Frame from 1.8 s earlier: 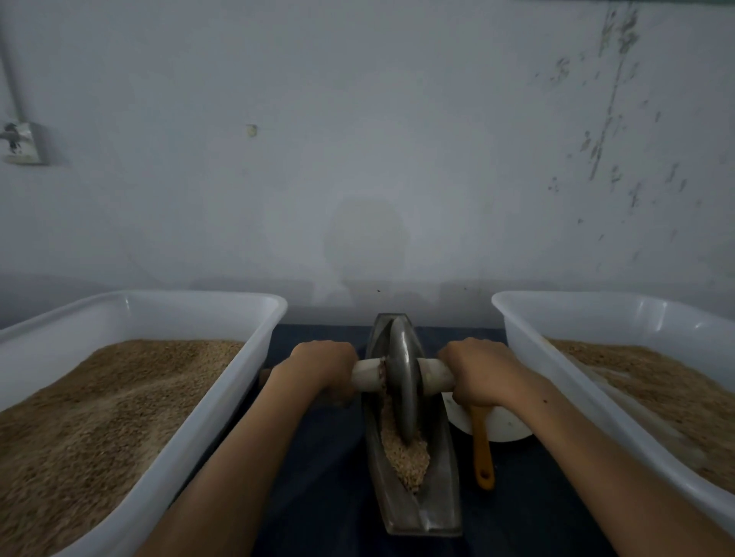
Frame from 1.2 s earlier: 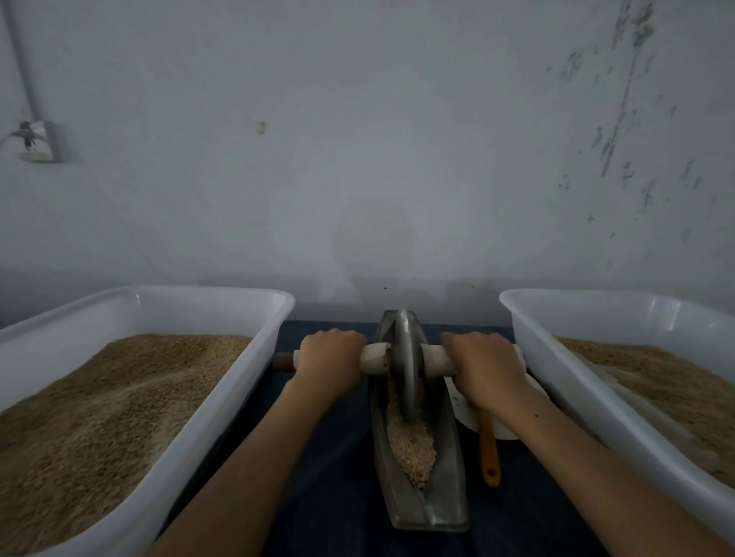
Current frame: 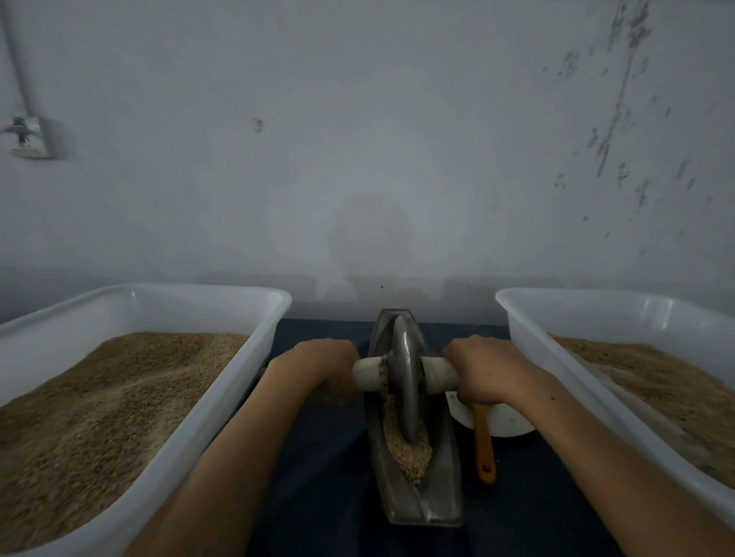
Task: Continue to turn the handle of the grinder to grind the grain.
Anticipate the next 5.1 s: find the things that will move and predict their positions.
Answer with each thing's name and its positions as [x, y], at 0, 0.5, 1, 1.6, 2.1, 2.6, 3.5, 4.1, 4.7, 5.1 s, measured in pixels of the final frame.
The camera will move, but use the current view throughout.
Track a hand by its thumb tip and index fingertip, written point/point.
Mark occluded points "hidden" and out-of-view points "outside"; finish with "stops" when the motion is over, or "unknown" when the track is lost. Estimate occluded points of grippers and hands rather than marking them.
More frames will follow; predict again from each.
metal grinding wheel with axle handles: [405, 374] [404, 360] [407, 366] [405, 375] [405, 360] [405, 368] [406, 361] [406, 376] [404, 372] [404, 365]
left hand: [348, 399]/[349, 379] [353, 369]/[353, 350] [353, 379]/[350, 360] [344, 405]/[343, 393] [348, 366]/[348, 349] [350, 385]/[347, 363] [349, 367]/[347, 350] [342, 401]/[337, 392] [344, 395]/[343, 369] [346, 377]/[344, 358]
right hand: [460, 382]/[454, 375] [451, 366]/[443, 352] [455, 379]/[448, 368] [463, 386]/[456, 377] [455, 365]/[444, 354] [458, 378]/[450, 367] [457, 367]/[446, 357] [461, 382]/[453, 374] [458, 377]/[447, 365] [453, 368]/[441, 357]

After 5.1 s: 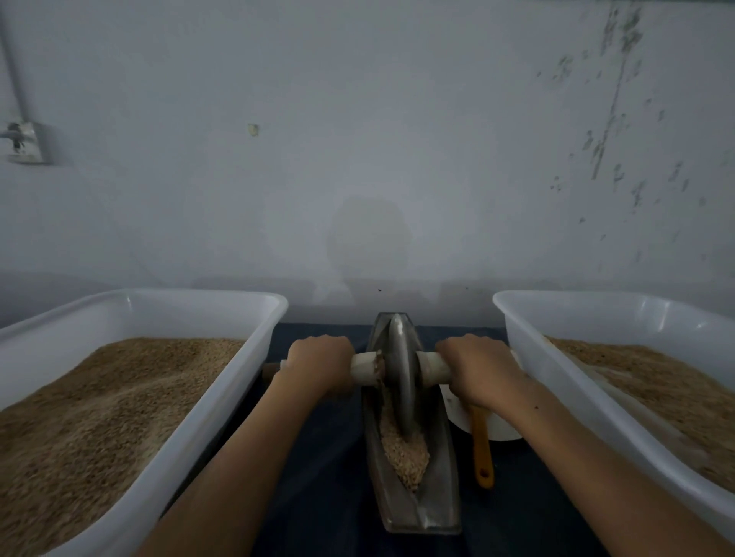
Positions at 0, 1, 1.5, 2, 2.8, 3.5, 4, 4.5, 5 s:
left hand: [343, 381]/[340, 362] [346, 362]/[345, 348] [339, 402]/[337, 382] [341, 386]/[340, 362] [340, 387]/[339, 362] [344, 369]/[342, 353] [339, 385]/[338, 364] [332, 401]/[333, 384] [338, 361]/[339, 346]

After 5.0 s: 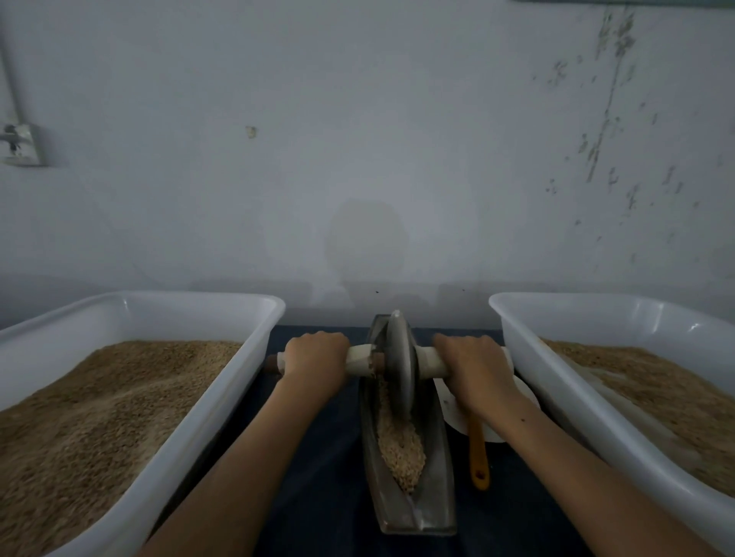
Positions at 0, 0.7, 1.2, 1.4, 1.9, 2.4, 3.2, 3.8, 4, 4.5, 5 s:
metal grinding wheel with axle handles: [401, 362] [400, 366] [397, 381] [400, 377] [397, 370] [399, 365] [400, 365] [398, 378] [397, 366] [401, 379] [395, 362]
left hand: [335, 363]/[336, 349] [343, 370]/[341, 353] [326, 414]/[326, 404] [334, 400]/[331, 382] [335, 393]/[335, 367] [340, 378]/[338, 359] [343, 372]/[340, 354] [332, 406]/[329, 399] [339, 381]/[335, 363] [332, 406]/[330, 387] [340, 372]/[337, 356]
right hand: [443, 364]/[436, 352] [447, 372]/[437, 364] [451, 384]/[442, 372] [446, 387]/[438, 373] [446, 372]/[434, 359] [442, 362]/[434, 355] [441, 362]/[435, 355] [447, 384]/[439, 373] [440, 360]/[432, 353] [451, 387]/[440, 373] [432, 356]/[431, 347]

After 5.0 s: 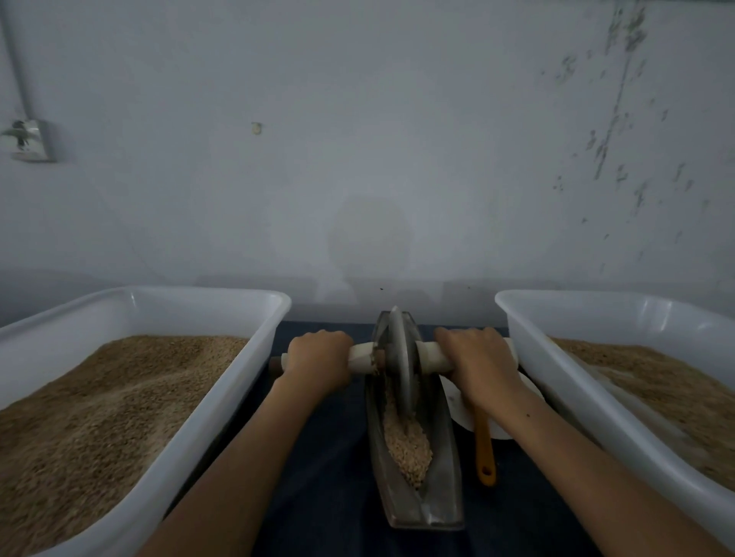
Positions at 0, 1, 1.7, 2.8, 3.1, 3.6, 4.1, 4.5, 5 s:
metal grinding wheel with axle handles: [401, 358] [404, 370] [405, 365] [402, 374] [405, 361] [403, 376] [402, 363] [404, 376] [401, 366]
left hand: [346, 368]/[343, 352] [341, 395]/[340, 369] [344, 378]/[343, 353] [335, 404]/[337, 388] [344, 370]/[346, 349] [335, 405]/[337, 384] [341, 380]/[341, 357] [335, 402]/[336, 383] [340, 385]/[339, 360]
right hand: [438, 352]/[437, 344] [454, 373]/[445, 359] [451, 365]/[442, 357] [456, 377]/[450, 370] [452, 364]/[443, 352] [456, 382]/[449, 369] [450, 365]/[438, 345] [458, 383]/[447, 371] [454, 366]/[439, 347]

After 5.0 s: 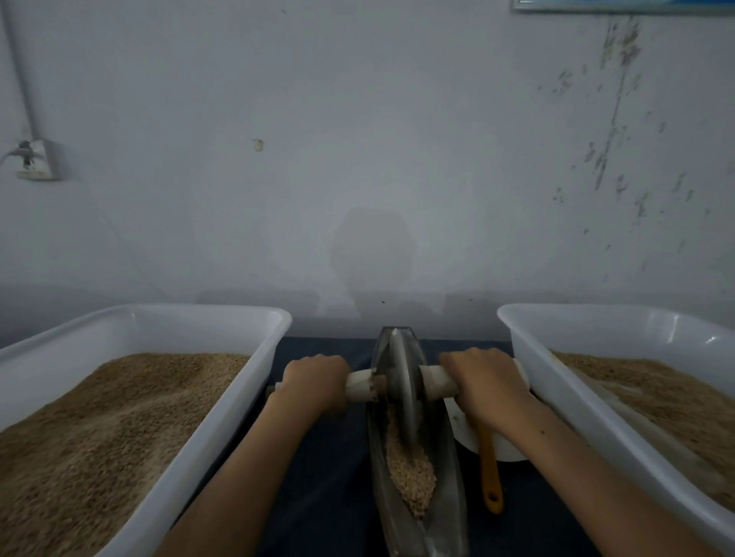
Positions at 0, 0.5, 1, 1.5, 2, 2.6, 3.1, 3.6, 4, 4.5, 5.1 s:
metal grinding wheel with axle handles: [403, 384] [405, 385] [407, 394] [407, 379] [409, 394] [408, 394] [408, 379] [403, 397] [409, 378] [408, 394] [406, 398]
left hand: [341, 405]/[340, 378] [341, 406]/[342, 381] [332, 426]/[334, 403] [343, 386]/[343, 367] [340, 426]/[338, 399] [351, 417]/[365, 397] [360, 381]/[354, 367] [342, 428]/[340, 425] [357, 379]/[353, 364] [350, 412]/[346, 401] [345, 426]/[342, 423]
right hand: [456, 384]/[441, 364] [455, 388]/[444, 375] [464, 400]/[452, 386] [456, 381]/[445, 370] [464, 408]/[455, 395] [463, 409]/[456, 396] [456, 382]/[444, 373] [460, 400]/[450, 387] [457, 385]/[448, 374] [462, 405]/[454, 395] [464, 407]/[454, 396]

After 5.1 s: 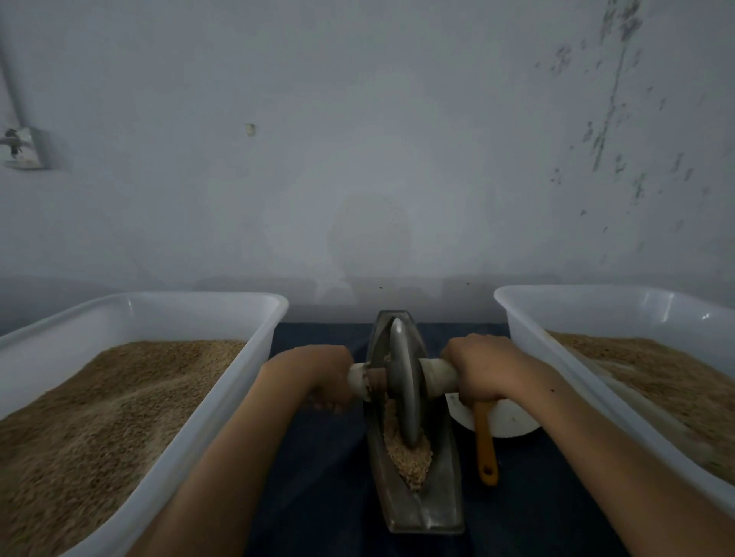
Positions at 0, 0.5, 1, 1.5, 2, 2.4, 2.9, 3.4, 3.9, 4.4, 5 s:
metal grinding wheel with axle handles: [403, 379] [405, 357] [410, 381] [402, 363] [401, 372] [405, 364] [406, 366] [406, 380] [404, 360] [403, 375] [402, 375]
left hand: [343, 407]/[340, 404] [355, 353]/[352, 343] [345, 405]/[342, 400] [350, 369]/[349, 354] [347, 395]/[342, 382] [353, 371]/[348, 357] [355, 368]/[351, 356] [348, 408]/[343, 399] [358, 364]/[350, 353] [352, 398]/[345, 389] [348, 401]/[344, 393]
right hand: [460, 387]/[450, 376] [450, 360]/[440, 349] [463, 400]/[454, 388] [448, 362]/[439, 352] [452, 370]/[438, 357] [452, 367]/[439, 356] [454, 372]/[443, 362] [459, 392]/[449, 380] [447, 355]/[437, 349] [452, 377]/[442, 367] [454, 373]/[444, 364]

